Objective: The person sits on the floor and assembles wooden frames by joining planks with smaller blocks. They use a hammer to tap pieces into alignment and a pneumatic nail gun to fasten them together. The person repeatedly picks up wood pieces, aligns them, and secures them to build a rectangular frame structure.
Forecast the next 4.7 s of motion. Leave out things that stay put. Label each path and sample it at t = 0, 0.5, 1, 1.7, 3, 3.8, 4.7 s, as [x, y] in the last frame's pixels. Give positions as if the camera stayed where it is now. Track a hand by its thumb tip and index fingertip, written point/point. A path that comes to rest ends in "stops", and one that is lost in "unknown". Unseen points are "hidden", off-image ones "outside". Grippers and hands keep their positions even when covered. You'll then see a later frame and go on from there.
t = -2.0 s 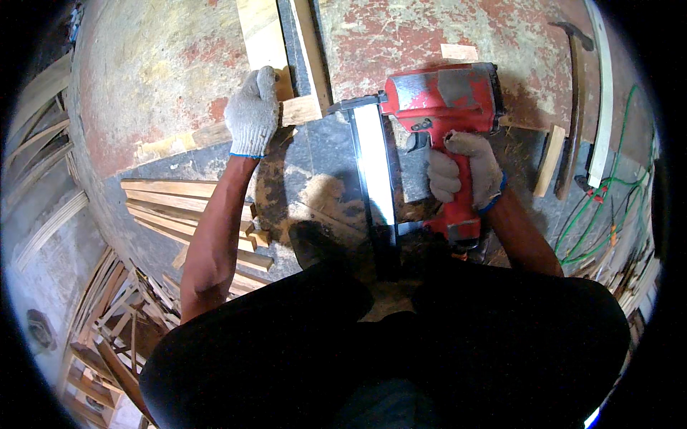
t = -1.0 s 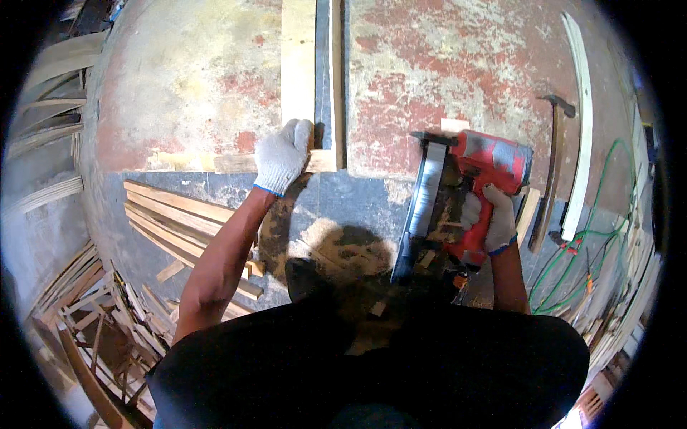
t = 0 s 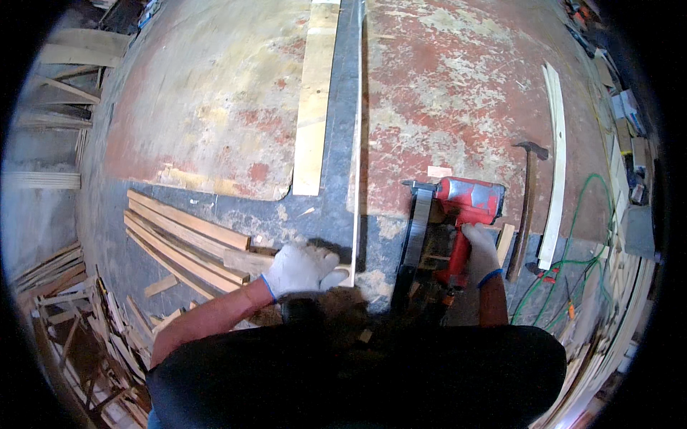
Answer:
red pneumatic nail gun: [456, 218] [457, 218] [459, 218] [449, 220] [470, 220] [464, 194] [434, 198]
long thin plank with attached end block: [359, 145] [428, 165] [319, 171] [316, 123] [312, 157] stops
short pale wooden block: hidden hidden hidden hidden hidden [176, 338] [177, 353]
left hand: [343, 274]/[331, 262] [329, 258]/[313, 246] [190, 199]/[187, 198] [242, 183]/[239, 173] [169, 228]/[163, 219] [215, 340]/[214, 341] [181, 340]/[186, 338]
right hand: [467, 229]/[463, 234] [470, 222]/[463, 227] [466, 232]/[458, 235] [467, 240]/[465, 239] [544, 269]/[537, 268] [484, 177]/[483, 183] [466, 193]/[466, 193]

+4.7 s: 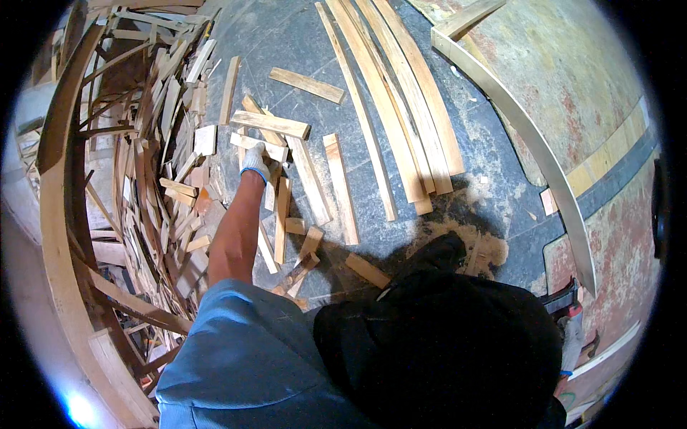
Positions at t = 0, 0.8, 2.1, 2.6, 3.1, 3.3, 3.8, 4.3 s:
red pneumatic nail gun: [565, 308] [557, 333] [558, 337] [572, 350] [572, 342] [574, 340] [576, 338] [574, 333]
short pale wooden block: [259, 147] [478, 107] [638, 228] [636, 224] [633, 251] [633, 251] [633, 257] [634, 258]
left hand: [275, 139]/[280, 140] [466, 112]/[489, 120] [645, 222]/[636, 241] [639, 227]/[637, 224] [635, 252]/[632, 249] [636, 252]/[632, 250] [636, 259]/[632, 256] [636, 261]/[632, 258]
right hand: [573, 332]/[570, 329] [562, 371]/[559, 369] [551, 342]/[549, 339] [561, 354]/[548, 353] [558, 349]/[552, 339] [560, 347]/[555, 338] [562, 346]/[555, 337] [561, 337]/[557, 328]

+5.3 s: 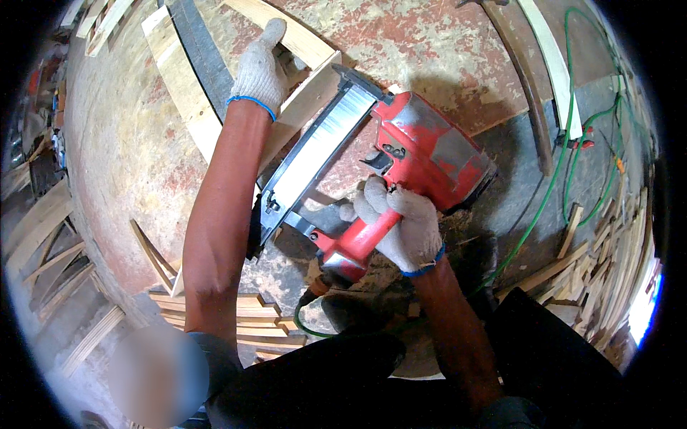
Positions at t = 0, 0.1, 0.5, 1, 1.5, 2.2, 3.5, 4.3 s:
red pneumatic nail gun: [392, 163] [391, 165] [388, 163] [384, 166] [382, 165] [382, 168] [434, 184] [418, 188]
long thin plank with attached end block: [265, 156] [265, 156] [265, 156] [265, 156] [265, 156] [265, 156] [220, 183] [176, 163]
short pale wooden block: [279, 26] [280, 26] [282, 24] [279, 25] [284, 28] [284, 32] [234, 3] [78, 120]
left hand: [278, 20]/[286, 23] [279, 20]/[288, 23] [280, 19]/[287, 21] [262, 21]/[272, 23] [264, 22]/[270, 21] [268, 24]/[275, 24] [209, 207]/[203, 204] [173, 178]/[177, 180]
right hand: [401, 194]/[371, 191] [401, 194]/[373, 192] [394, 195]/[379, 193] [382, 206]/[383, 206] [390, 210]/[361, 194] [360, 227]/[365, 218] [371, 180]/[366, 186] [283, 247]/[292, 241]

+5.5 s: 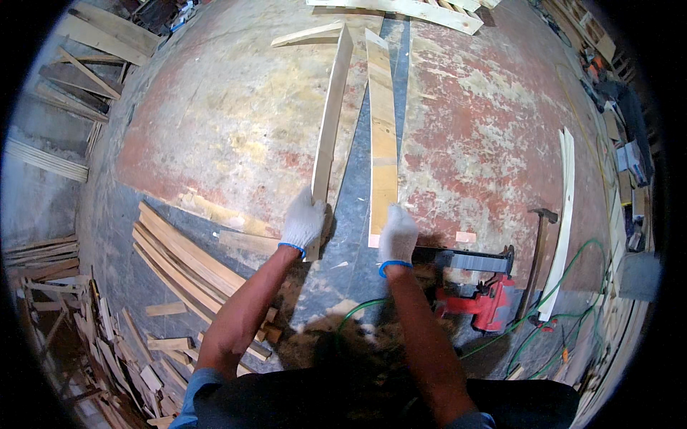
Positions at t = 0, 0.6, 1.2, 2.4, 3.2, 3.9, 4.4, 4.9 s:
long thin plank with attached end block: [328, 127] [328, 136] [329, 125] [332, 133] [328, 121] [332, 121] [394, 66] [394, 66]
long thin yellowish plank: [383, 131] [349, 130] [264, 158] [243, 159] [228, 164] [234, 169] [231, 179] [285, 170]
short pale wooden block: [307, 33] [292, 32] [293, 33] [242, 52] [238, 48] [235, 58] [250, 78] [250, 78]
left hand: [318, 201]/[315, 191] [329, 191]/[324, 186] [275, 203]/[282, 196] [256, 196]/[257, 194] [251, 221]/[248, 212] [252, 221]/[251, 214] [260, 220]/[258, 212] [278, 212]/[261, 184]
right hand: [390, 208]/[388, 214] [367, 218]/[360, 231] [331, 225]/[336, 229] [370, 211]/[368, 200] [368, 205]/[369, 189] [377, 198]/[377, 188] [430, 136]/[436, 130] [375, 256]/[364, 252]

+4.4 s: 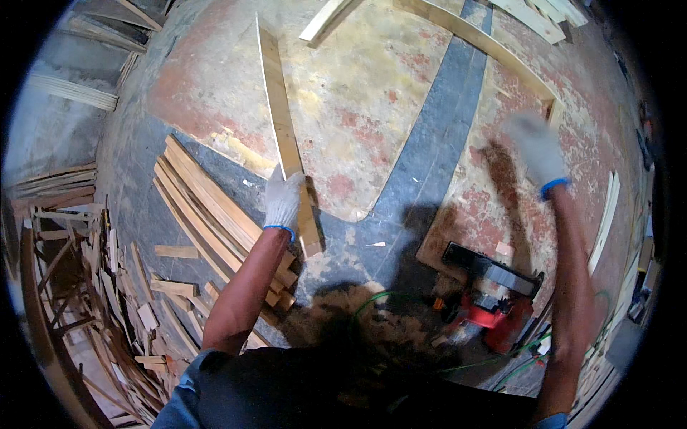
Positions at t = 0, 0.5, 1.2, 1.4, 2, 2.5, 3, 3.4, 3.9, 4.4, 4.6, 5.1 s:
long thin yellowish plank: [282, 123] [350, 128] [325, 40] [316, 64] [316, 146] [354, 137] [358, 133] [362, 133] [362, 135] [363, 134] [364, 127] [367, 137]
short wooden block with dark grain: [173, 287] [173, 287] [173, 287] [173, 287] [173, 287] [173, 287] [173, 287] [173, 287] [173, 287] [179, 274] [182, 243] [223, 231]
left hand: [307, 175]/[306, 166] [333, 173]/[321, 138] [353, 12]/[336, 12] [301, 10]/[303, 22] [310, 122]/[301, 126] [303, 132]/[301, 130] [199, 307]/[197, 303] [211, 306]/[208, 308] [204, 299]/[197, 300] [194, 273]/[192, 261] [195, 241]/[195, 231] [210, 177]/[225, 173]
right hand: [511, 137]/[516, 133] [424, 246]/[413, 239] unknown

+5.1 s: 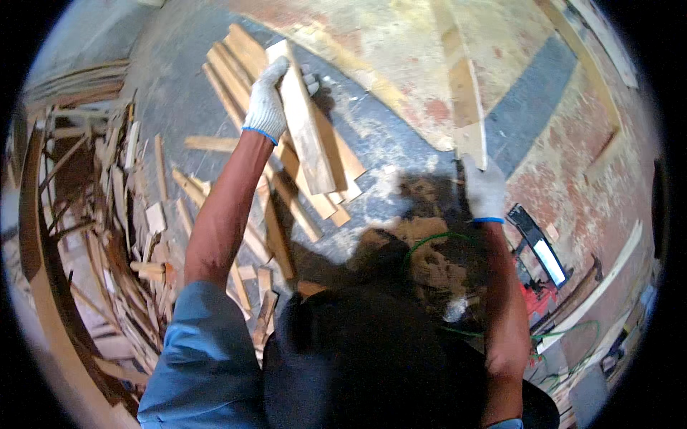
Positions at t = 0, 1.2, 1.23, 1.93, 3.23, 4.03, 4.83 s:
long thin yellowish plank: [462, 75] [458, 80] [460, 80] [495, 79] [495, 77] [492, 82] [491, 82]
short wooden block with dark grain: [301, 116] [481, 129] [480, 129] [470, 122] [456, 126] [464, 129] [460, 132]
left hand: [285, 62]/[302, 63] [468, 148]/[459, 133] [469, 146]/[458, 132] [491, 146]/[494, 113] [457, 157]/[459, 124] [460, 161]/[481, 122] [459, 160]/[479, 124]
right hand: [466, 156]/[469, 162] [440, 219]/[448, 208] [441, 217]/[450, 207] [468, 192]/[474, 185] [462, 149]/[475, 140] [460, 152]/[474, 140] [458, 156]/[473, 146]

